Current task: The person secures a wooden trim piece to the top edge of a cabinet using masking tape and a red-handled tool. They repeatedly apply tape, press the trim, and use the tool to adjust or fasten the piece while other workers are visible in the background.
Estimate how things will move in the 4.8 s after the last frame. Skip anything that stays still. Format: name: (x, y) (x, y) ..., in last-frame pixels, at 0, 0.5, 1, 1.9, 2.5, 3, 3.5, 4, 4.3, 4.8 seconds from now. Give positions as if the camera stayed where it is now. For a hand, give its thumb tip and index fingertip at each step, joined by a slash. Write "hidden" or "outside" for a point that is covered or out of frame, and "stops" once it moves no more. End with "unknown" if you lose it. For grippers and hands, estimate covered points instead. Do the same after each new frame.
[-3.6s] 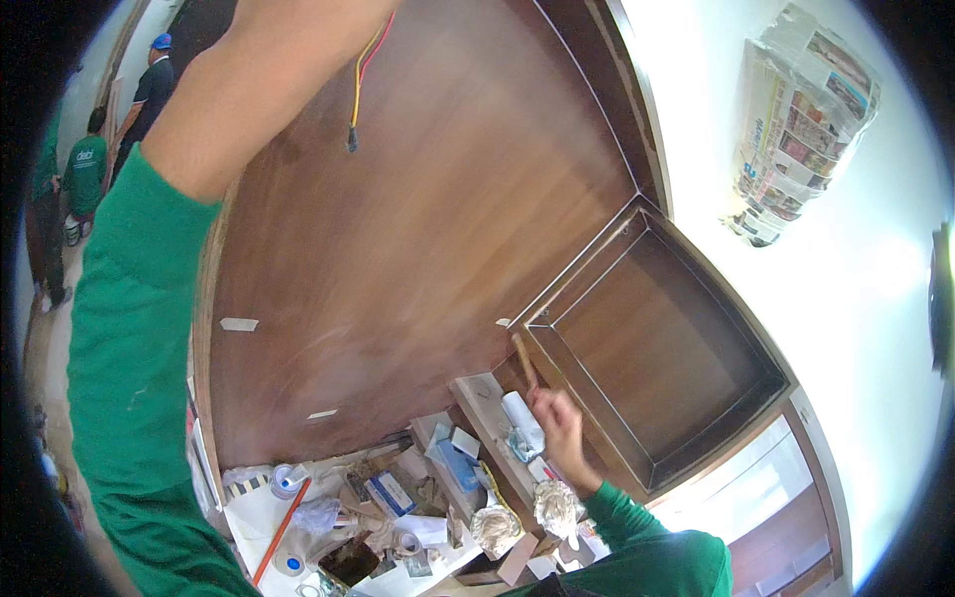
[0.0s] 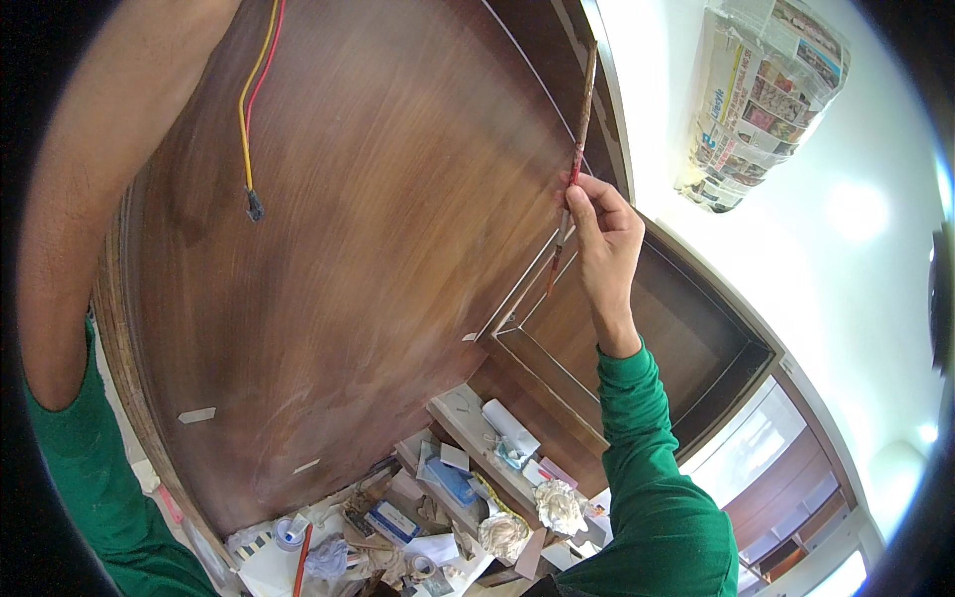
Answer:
thin red-handled paintbrush: (575, 175) (576, 177) (528, 243) (412, 75) (437, 55) (452, 86) (444, 67) (417, 54) (398, 74) (431, 62)
right hand: (571, 190)/(565, 176) (573, 194)/(567, 183) (524, 256)/(514, 239) (395, 102)/(391, 73) (416, 83)/(424, 65) (438, 106)/(444, 91) (427, 91)/(437, 74) (396, 85)/(409, 61) (380, 107)/(389, 85) (412, 90)/(423, 70)

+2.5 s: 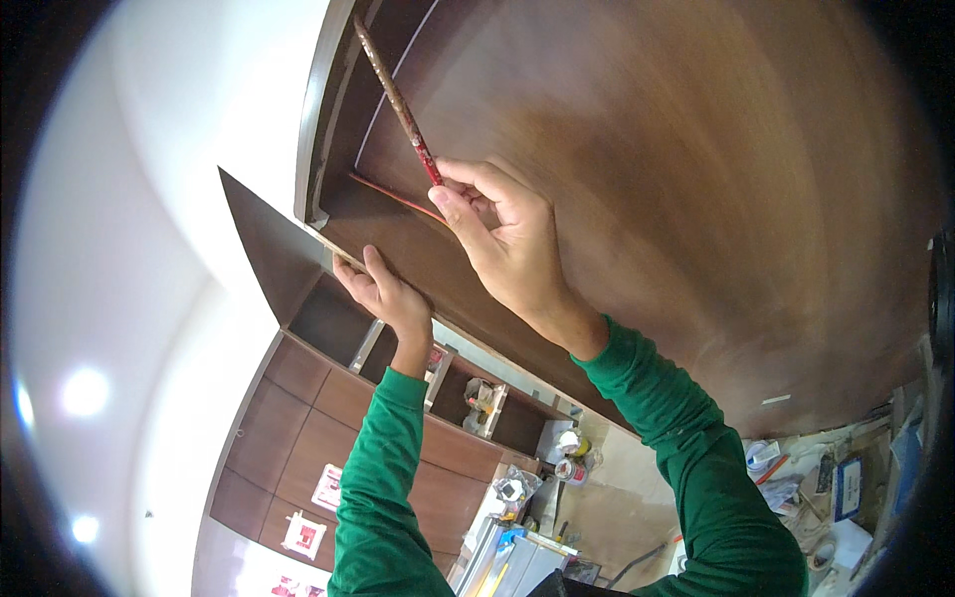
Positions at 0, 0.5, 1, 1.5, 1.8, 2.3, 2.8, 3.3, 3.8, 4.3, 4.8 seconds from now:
thin red-handled paintbrush: (428, 163) (455, 145) (431, 169) (423, 190) (441, 194) (426, 184) (423, 191) (434, 178) (424, 186) (419, 203) (422, 193)
right hand: (441, 195)/(437, 171) (463, 174)/(462, 149) (444, 192)/(441, 166) (439, 211)/(432, 188) (454, 219)/(452, 195) (440, 208)/(436, 182) (437, 214)/(433, 186) (444, 200)/(442, 172) (438, 210)/(434, 180) (436, 227)/(432, 199) (435, 217)/(434, 189)

